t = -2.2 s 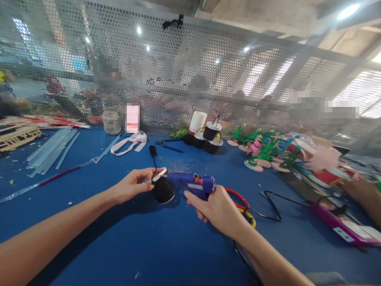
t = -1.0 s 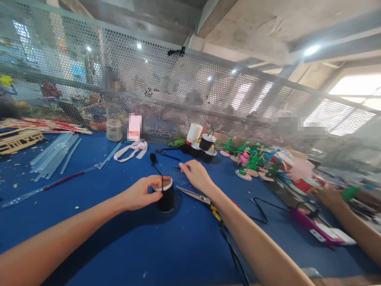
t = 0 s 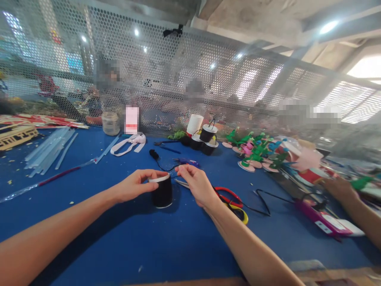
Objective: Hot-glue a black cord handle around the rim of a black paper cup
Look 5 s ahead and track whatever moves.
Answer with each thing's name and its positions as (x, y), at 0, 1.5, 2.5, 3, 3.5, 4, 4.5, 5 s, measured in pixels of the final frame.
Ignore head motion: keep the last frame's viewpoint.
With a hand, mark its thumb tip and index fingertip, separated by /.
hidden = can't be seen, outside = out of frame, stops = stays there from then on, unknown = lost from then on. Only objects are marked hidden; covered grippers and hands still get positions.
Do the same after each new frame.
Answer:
black paper cup with white rim: (161, 191) (162, 191) (165, 194) (166, 194) (165, 198) (164, 196) (166, 195) (167, 185)
blue hot glue gun: (189, 163) (189, 163) (189, 163) (189, 163) (189, 163) (189, 163) (191, 165) (206, 166)
black cord handle: (168, 170) (165, 172) (169, 164) (160, 153) (161, 154) (137, 169) (143, 167) (144, 165)
left hand: (161, 185)/(152, 189) (156, 180)/(154, 183) (167, 185)/(163, 187) (167, 189)/(161, 192) (166, 192)/(162, 195) (166, 191)/(161, 192) (165, 190)/(158, 194) (162, 179)/(156, 185)
right hand: (178, 166)/(177, 174) (173, 175)/(179, 180) (169, 164)/(171, 167) (150, 123)/(147, 122) unknown

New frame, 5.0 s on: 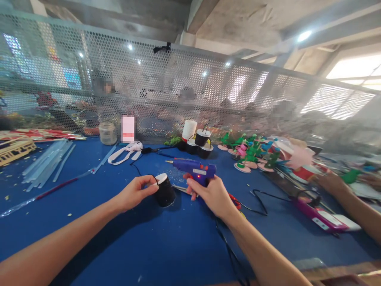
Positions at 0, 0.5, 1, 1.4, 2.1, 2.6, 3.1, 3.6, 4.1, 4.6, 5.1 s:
blue hot glue gun: (196, 170) (188, 187) (186, 191) (187, 190) (190, 186) (187, 190) (189, 189) (192, 186) (192, 187) (191, 188) (188, 192)
right hand: (187, 178)/(187, 181) (180, 195)/(189, 204) (180, 196)/(188, 208) (180, 196)/(188, 206) (182, 195)/(189, 205) (182, 196)/(190, 208) (183, 196)/(189, 206) (183, 196)/(192, 207) (184, 197)/(193, 207) stops

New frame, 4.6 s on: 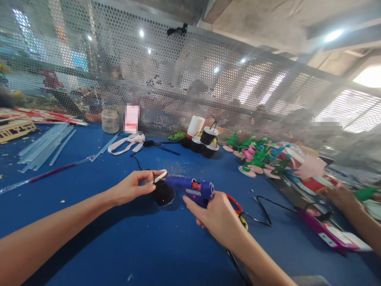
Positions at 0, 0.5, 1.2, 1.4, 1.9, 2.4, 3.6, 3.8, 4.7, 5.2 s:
black paper cup with white rim: (163, 189) (162, 190) (162, 190) (162, 190) (162, 190) (162, 190) (158, 195) stops
blue hot glue gun: (194, 188) (191, 192) (197, 184) (197, 184) (195, 187) (194, 188) (187, 168) stops
black cord handle: (139, 164) (139, 164) (139, 164) (139, 163) (139, 164) (139, 164) (145, 170) (140, 171) (165, 168) (166, 169)
left hand: (159, 185)/(145, 187) (158, 186)/(145, 187) (156, 188)/(144, 187) (155, 188)/(144, 187) (157, 189)/(144, 187) (156, 188)/(144, 187) (155, 198)/(150, 198) (155, 196)/(150, 197) (159, 188)/(151, 190) (158, 190)/(151, 192)
right hand: (185, 196)/(192, 207) (183, 198)/(190, 209) (187, 193)/(195, 206) (187, 193)/(195, 206) (186, 193)/(192, 205) (185, 195)/(193, 206) (156, 164)/(157, 179) (150, 172)/(151, 183) (173, 174)/(178, 181) (171, 175)/(174, 179)

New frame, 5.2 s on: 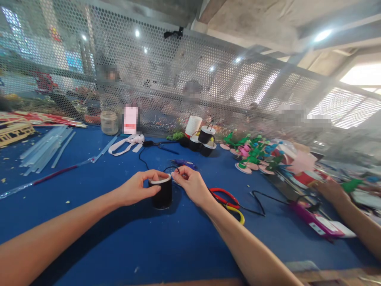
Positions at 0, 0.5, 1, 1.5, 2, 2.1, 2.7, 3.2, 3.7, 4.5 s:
blue hot glue gun: (186, 164) (186, 164) (186, 164) (186, 164) (186, 164) (186, 164) (186, 164) (186, 164) (186, 164) (200, 167)
black cord handle: (167, 168) (168, 170) (169, 170) (150, 169) (150, 168) (151, 168) (151, 168) (166, 165) (154, 166) (155, 162)
right hand: (172, 173)/(175, 177) (171, 173)/(174, 177) (171, 174)/(174, 177) (168, 174)/(169, 179) (166, 178)/(169, 181) (168, 179)/(171, 184) (165, 182)/(168, 186) (165, 140)/(165, 140) (193, 162)/(190, 163) (190, 180)/(188, 180)

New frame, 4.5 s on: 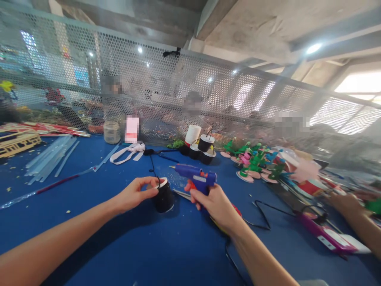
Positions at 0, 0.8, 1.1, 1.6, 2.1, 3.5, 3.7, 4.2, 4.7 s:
blue hot glue gun: (197, 176) (190, 194) (190, 195) (192, 193) (190, 195) (193, 194) (193, 192) (194, 191) (196, 188)
right hand: (190, 189)/(188, 189) (182, 202)/(186, 208) (182, 202)/(183, 206) (183, 201)/(183, 204) (181, 203)/(183, 207) (183, 203)/(187, 208) (185, 200)/(191, 207) (184, 199)/(193, 210) (187, 196)/(195, 210)

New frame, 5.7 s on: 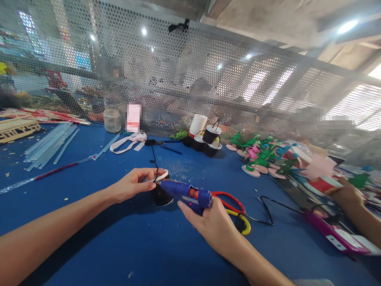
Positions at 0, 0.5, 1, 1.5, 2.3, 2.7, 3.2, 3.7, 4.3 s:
black paper cup with white rim: (161, 189) (162, 189) (162, 187) (159, 188) (159, 195) (160, 199) (160, 199) (160, 200) (164, 199)
blue hot glue gun: (190, 195) (198, 182) (200, 165) (186, 165) (189, 167) stops
black cord handle: (155, 162) (156, 163) (154, 163) (154, 165) (161, 164) (165, 166) stops
left hand: (159, 185)/(148, 186) (158, 185)/(149, 187) (156, 184)/(147, 184) (154, 190)/(150, 192) (159, 186)/(154, 188) (161, 189)/(155, 191) (159, 190)/(152, 191) (157, 190)/(153, 191) (161, 194)/(161, 186)
right hand: (179, 201)/(179, 196) (188, 188)/(196, 201) (194, 170)/(199, 175) (180, 157)/(183, 167) (173, 177)/(179, 182) (176, 182)/(180, 187) (173, 182)/(179, 186) (173, 183)/(179, 185) (174, 182)/(181, 189)

